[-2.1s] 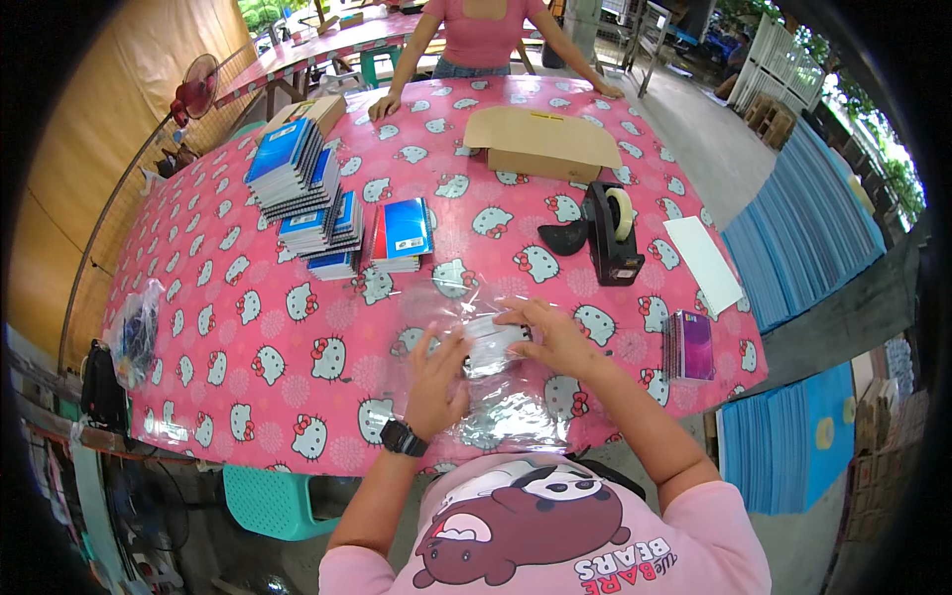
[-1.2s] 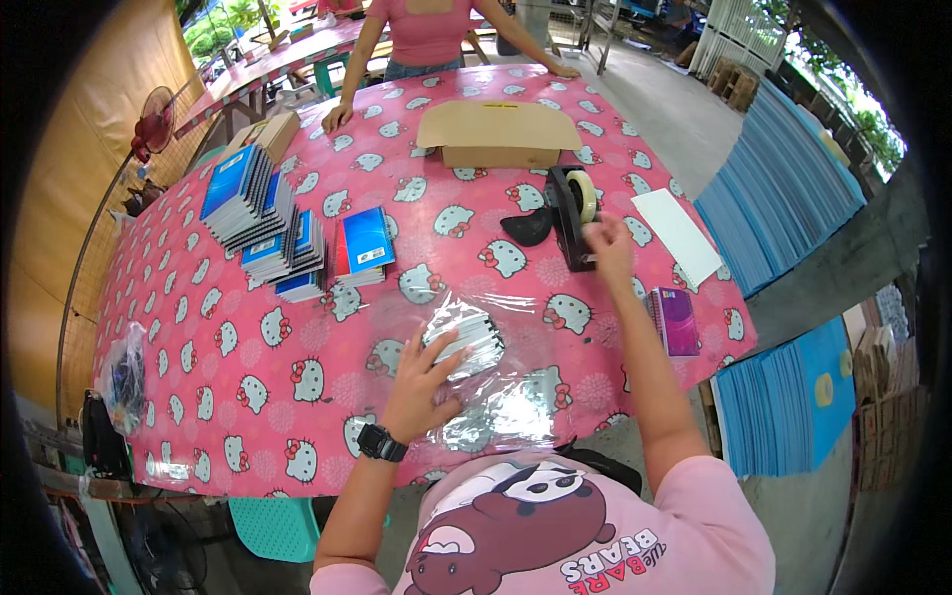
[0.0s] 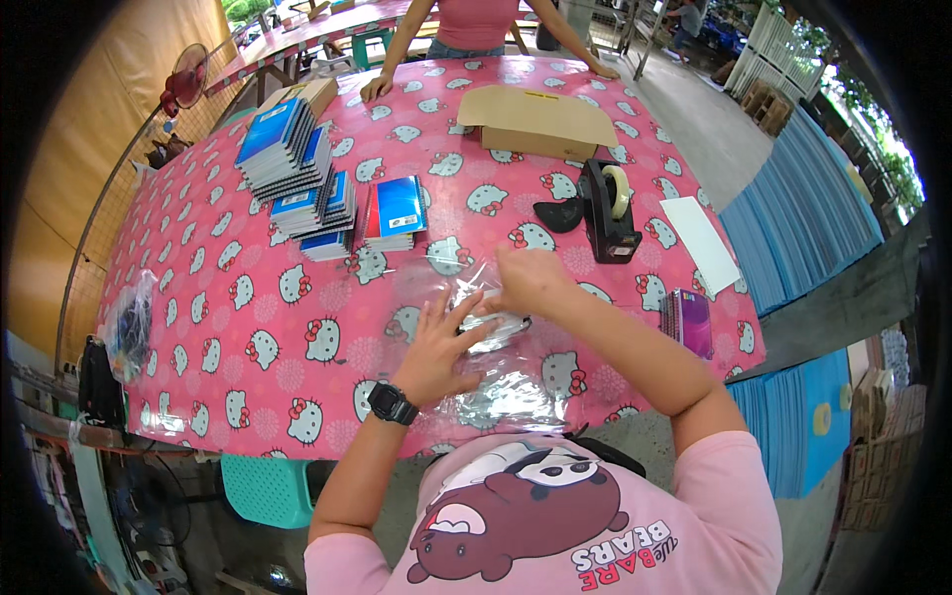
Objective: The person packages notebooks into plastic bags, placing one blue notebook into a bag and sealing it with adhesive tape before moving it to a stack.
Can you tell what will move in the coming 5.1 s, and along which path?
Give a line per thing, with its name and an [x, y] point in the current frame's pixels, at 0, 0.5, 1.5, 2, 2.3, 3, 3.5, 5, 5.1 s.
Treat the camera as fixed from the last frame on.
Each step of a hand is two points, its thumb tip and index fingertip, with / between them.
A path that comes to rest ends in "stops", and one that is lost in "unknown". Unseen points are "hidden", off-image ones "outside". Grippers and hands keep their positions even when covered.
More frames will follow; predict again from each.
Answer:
left hand: [474, 378]/[498, 323] [489, 352]/[494, 321] [491, 296]/[490, 284] [477, 311]/[473, 283] [490, 339]/[473, 277] [477, 315]/[446, 273] [471, 315]/[434, 267] [496, 375]/[493, 319] [496, 376]/[495, 318]
right hand: [491, 308]/[506, 259] [510, 320]/[510, 293] [507, 307]/[505, 275] [492, 296]/[484, 275] [513, 336]/[495, 289] [486, 326]/[499, 286] [482, 305]/[486, 273] [491, 275]/[487, 258] [476, 298]/[470, 273]

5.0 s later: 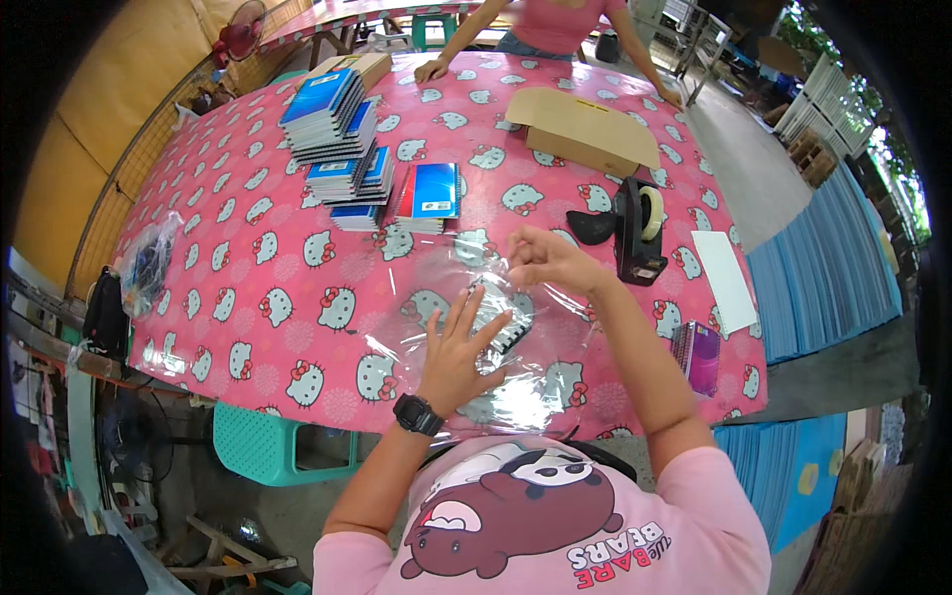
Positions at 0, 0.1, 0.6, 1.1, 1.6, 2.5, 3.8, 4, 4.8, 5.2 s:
plastic-wrapped bundle of purple notebooks: [498, 323] [498, 325] [500, 323] [525, 311] [717, 354] stops
bundle of blue spiral notebooks: [430, 196] [430, 196] [430, 196] [430, 196] [430, 196] [430, 196] [427, 276] [457, 312] [485, 311] [493, 308]
left hand: [501, 371]/[508, 316] [501, 372]/[510, 316] [501, 370]/[520, 314] [530, 323]/[514, 245] [499, 392]/[501, 346] [487, 386]/[482, 343] [418, 309]/[414, 267] [457, 354]/[447, 295] [482, 307]/[473, 301] [485, 308]/[468, 312]
right hand: [513, 273]/[513, 256] [495, 293]/[493, 268] [498, 302]/[498, 281] [526, 335]/[549, 285] [732, 350]/[734, 348] [499, 287]/[505, 256] [529, 332]/[516, 285] [529, 337]/[514, 273] [568, 298]/[569, 285] [572, 297]/[581, 290]

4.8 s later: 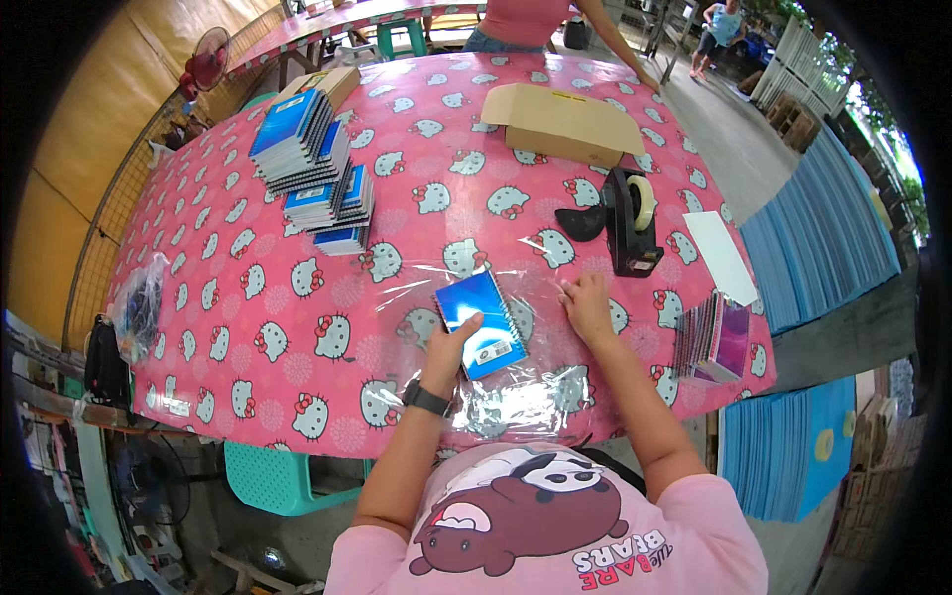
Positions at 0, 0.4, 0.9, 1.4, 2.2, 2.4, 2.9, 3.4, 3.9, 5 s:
left hand: [478, 319]/[468, 313] [480, 319]/[464, 324] [467, 321]/[435, 315] [499, 323]/[447, 300] [501, 343]/[451, 307] [492, 378]/[447, 321] [459, 337]/[456, 324] [474, 307]/[467, 305] [477, 317]/[462, 311] [501, 364]/[464, 327]
right hand: [563, 297]/[563, 285] [568, 297]/[576, 287] [523, 342]/[510, 317] [502, 381]/[491, 365] [497, 296]/[501, 278] [487, 320]/[494, 291] [491, 332]/[507, 296] [494, 330]/[503, 297] [521, 302]/[526, 278] [504, 363]/[496, 307]

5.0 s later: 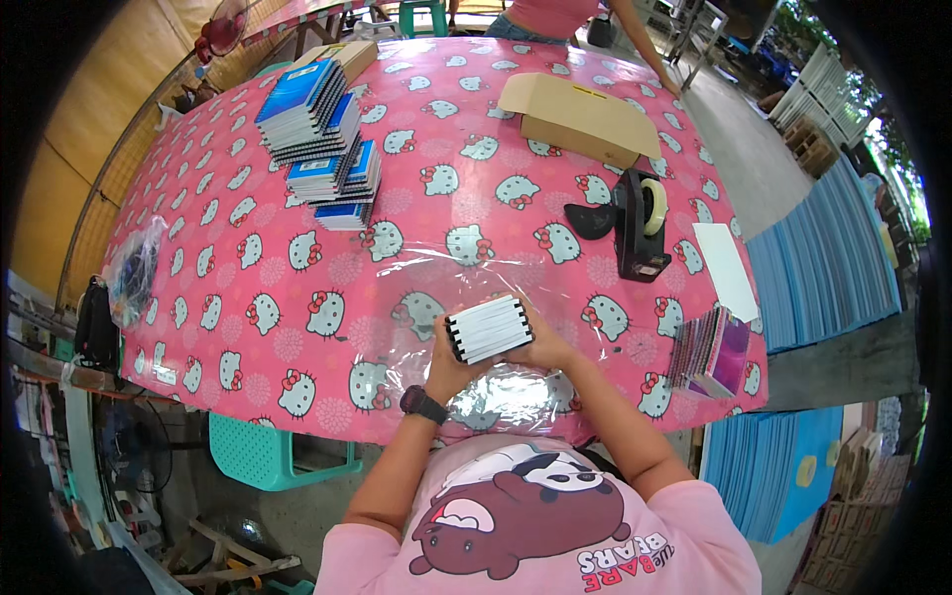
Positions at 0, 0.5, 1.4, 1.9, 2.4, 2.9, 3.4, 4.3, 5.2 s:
bundle of blue spiral notebooks: [488, 329] [495, 306] [486, 307] [489, 307] [488, 304] [491, 305] [490, 305] [481, 313] [479, 316]
clear plastic wrapping sheet: [488, 350] [488, 350] [488, 350] [498, 335] [488, 333] [479, 333] [479, 332] [474, 333] [461, 338]
left hand: [497, 358]/[463, 316] [505, 318]/[467, 295] [467, 291]/[447, 304] [465, 292]/[453, 303] [480, 290]/[438, 280] [492, 311]/[456, 285] [492, 312]/[459, 283] [450, 313]/[444, 301] [411, 346]/[398, 330]
right hand: [500, 357]/[498, 299] [510, 318]/[510, 280] [506, 288]/[517, 285] [570, 287]/[584, 286] [505, 349]/[495, 326] [516, 312]/[523, 288] [517, 302]/[520, 283] [491, 319]/[509, 290] [483, 320]/[492, 279]

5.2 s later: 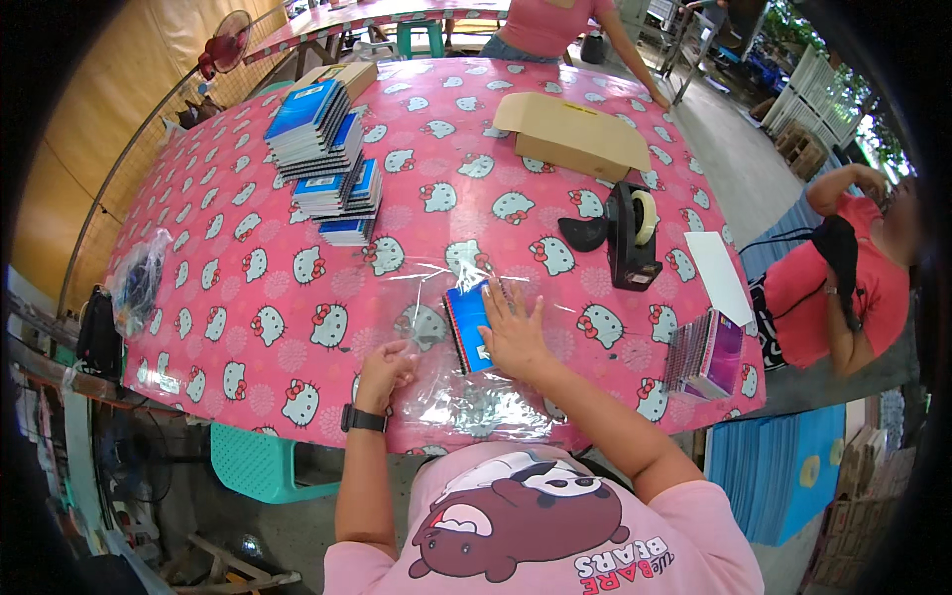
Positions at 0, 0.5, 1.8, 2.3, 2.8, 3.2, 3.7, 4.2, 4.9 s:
clear plastic wrapping sheet: [458, 345] [469, 337] [478, 334] [475, 334] [475, 335] [480, 335] [479, 336] [480, 333] [486, 330]
left hand: [411, 357]/[398, 343] [466, 335]/[417, 283] [435, 262]/[427, 259] [427, 243]/[419, 238] [461, 350]/[456, 321] [472, 346]/[449, 301] [485, 348]/[480, 302] [483, 347]/[472, 296] [490, 346]/[479, 293]
right hand: [480, 331]/[487, 291] [451, 316]/[460, 289] [476, 328]/[472, 307] [470, 329]/[467, 306] [485, 337]/[468, 306] [489, 367]/[482, 289] [477, 367]/[479, 280] [614, 257]/[636, 238] [629, 283]/[633, 281]

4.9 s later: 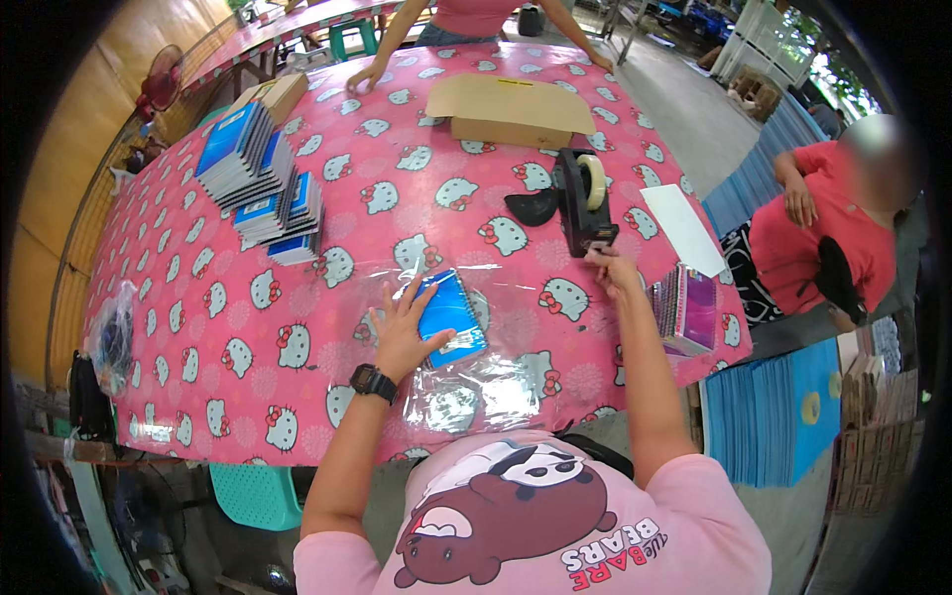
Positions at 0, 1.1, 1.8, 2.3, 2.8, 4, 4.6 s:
left hand: [453, 338]/[433, 287] [428, 360]/[406, 310] [451, 347]/[406, 268] [452, 352]/[442, 334] [454, 360]/[465, 321] [397, 236]/[396, 225] [457, 378]/[452, 327]
right hand: [588, 251]/[592, 247] [502, 333]/[478, 283] [486, 334]/[482, 265] [478, 308]/[472, 264] [479, 314]/[469, 280] [466, 327]/[459, 290] [461, 335]/[452, 274]

